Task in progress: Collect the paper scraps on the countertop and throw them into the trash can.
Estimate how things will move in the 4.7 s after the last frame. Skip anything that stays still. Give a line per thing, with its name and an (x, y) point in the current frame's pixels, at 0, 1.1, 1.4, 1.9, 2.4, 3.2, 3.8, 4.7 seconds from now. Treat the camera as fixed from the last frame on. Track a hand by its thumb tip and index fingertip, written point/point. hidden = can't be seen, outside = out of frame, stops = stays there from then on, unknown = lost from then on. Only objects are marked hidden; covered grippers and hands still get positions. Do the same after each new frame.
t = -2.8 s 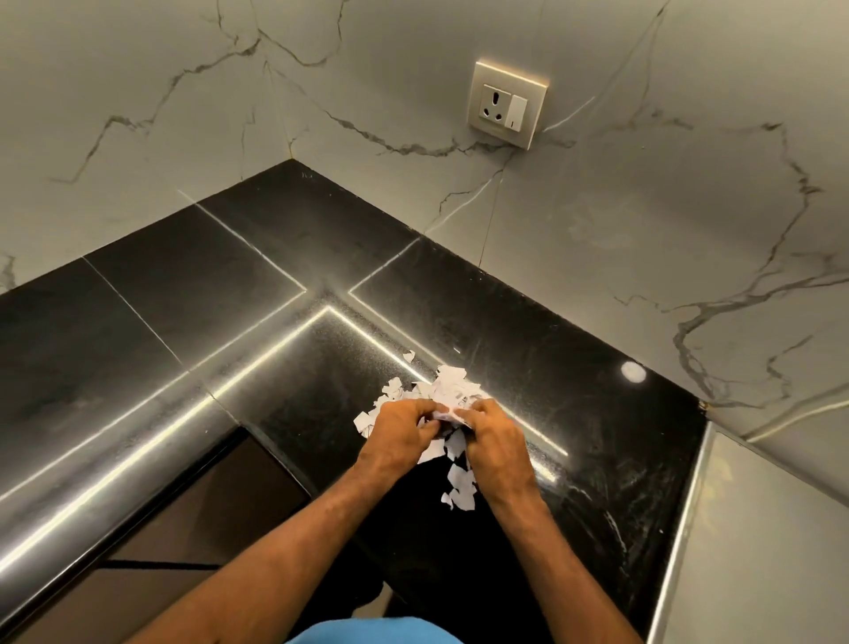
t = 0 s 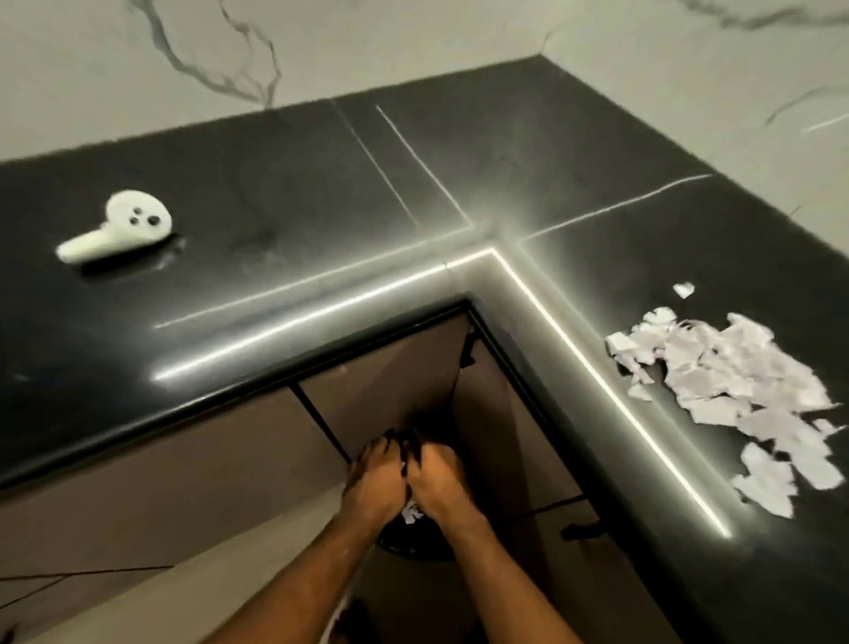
bunch of white paper scraps: (736, 382) (736, 382) (682, 380) (702, 423) (705, 432) (698, 432) (713, 446) (695, 446)
left hand: (410, 459)/(405, 444) (641, 453)/(594, 332) (637, 451)/(594, 337) (638, 457)/(591, 335) (641, 453)/(592, 327) (706, 441)/(678, 363) (756, 501)/(715, 384) (733, 509)/(699, 395)
right hand: (414, 455)/(414, 456) (746, 347)/(723, 320) (706, 289)/(699, 270) (829, 341)/(792, 323) outside/(824, 378) (752, 501)/(817, 424) (800, 532)/(813, 444) (743, 468)/(736, 387)

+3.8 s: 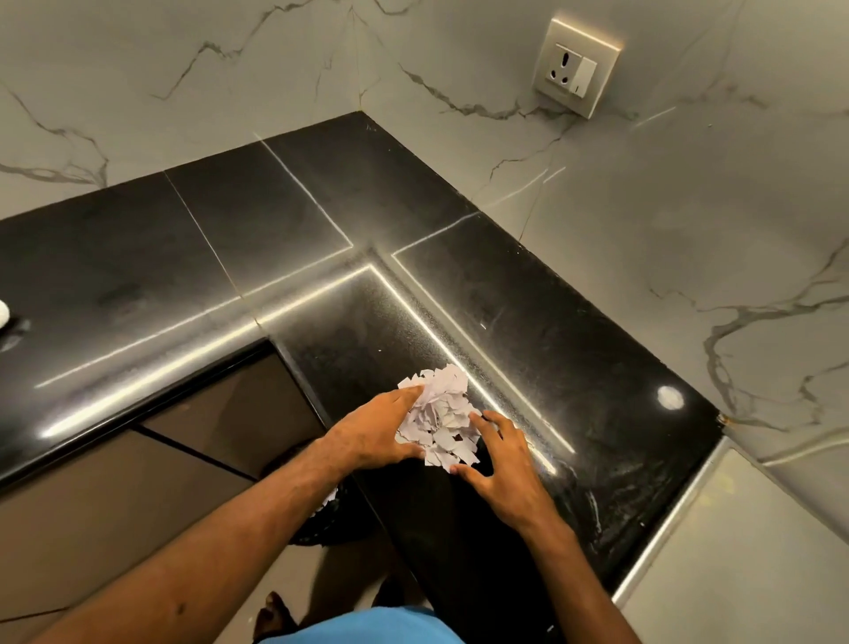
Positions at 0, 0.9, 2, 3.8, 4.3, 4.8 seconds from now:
bunch of white paper scraps: (439, 418) (432, 420) (446, 405) hidden (267, 479) hidden
left hand: (427, 452)/(420, 379) (418, 460)/(419, 387) (431, 395)/(434, 397) unknown
right hand: (450, 466)/(472, 409) (431, 432)/(436, 379) (441, 398)/(440, 402) unknown

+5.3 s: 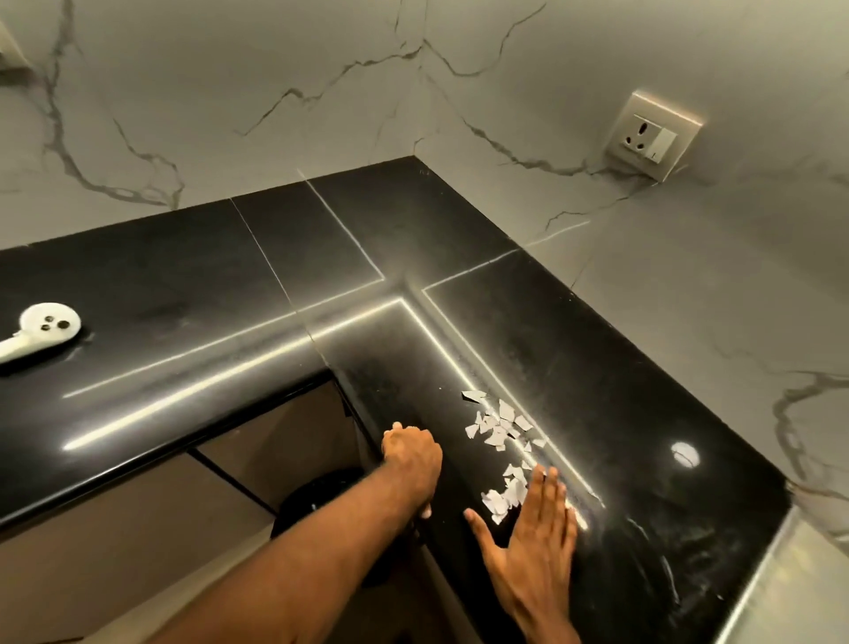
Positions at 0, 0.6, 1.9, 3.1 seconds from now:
bunch of white paper scraps: (504, 445) (481, 433) (478, 488) (472, 485)
left hand: (425, 512)/(417, 457) (426, 507)/(416, 461) (489, 533)/(469, 441) (470, 489)/(464, 480)
right hand: (475, 514)/(549, 470) (455, 427)/(464, 375) (490, 527)/(488, 465) (485, 496)/(482, 498)

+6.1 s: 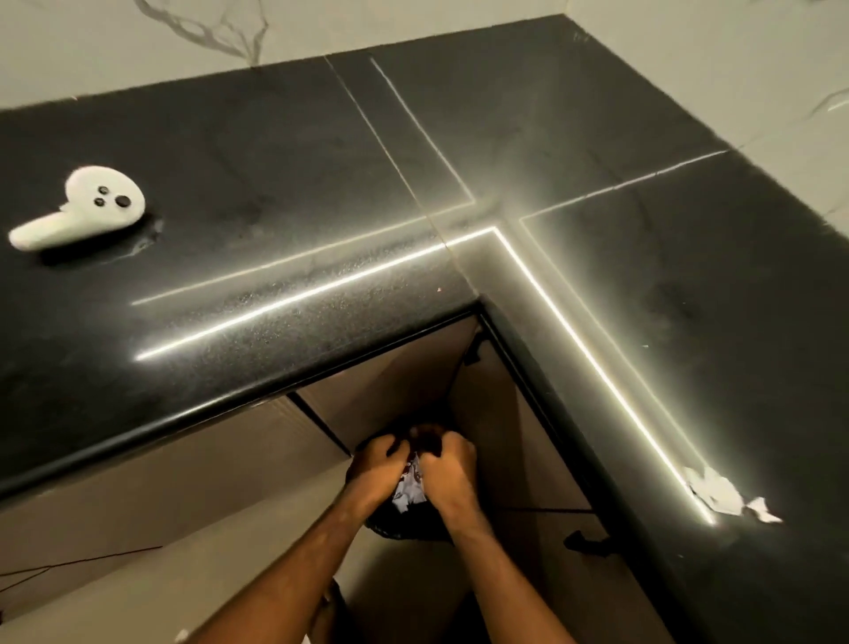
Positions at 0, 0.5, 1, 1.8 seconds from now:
few white paper scraps: (723, 493) (723, 493) (622, 474) hidden
left hand: (406, 446)/(406, 458) (491, 404)/(527, 408) (520, 434)/(543, 422) (549, 423)/(524, 404)
right hand: (426, 452)/(416, 436) (695, 489)/(689, 445) (667, 495)/(679, 432) (533, 444)/(516, 393)

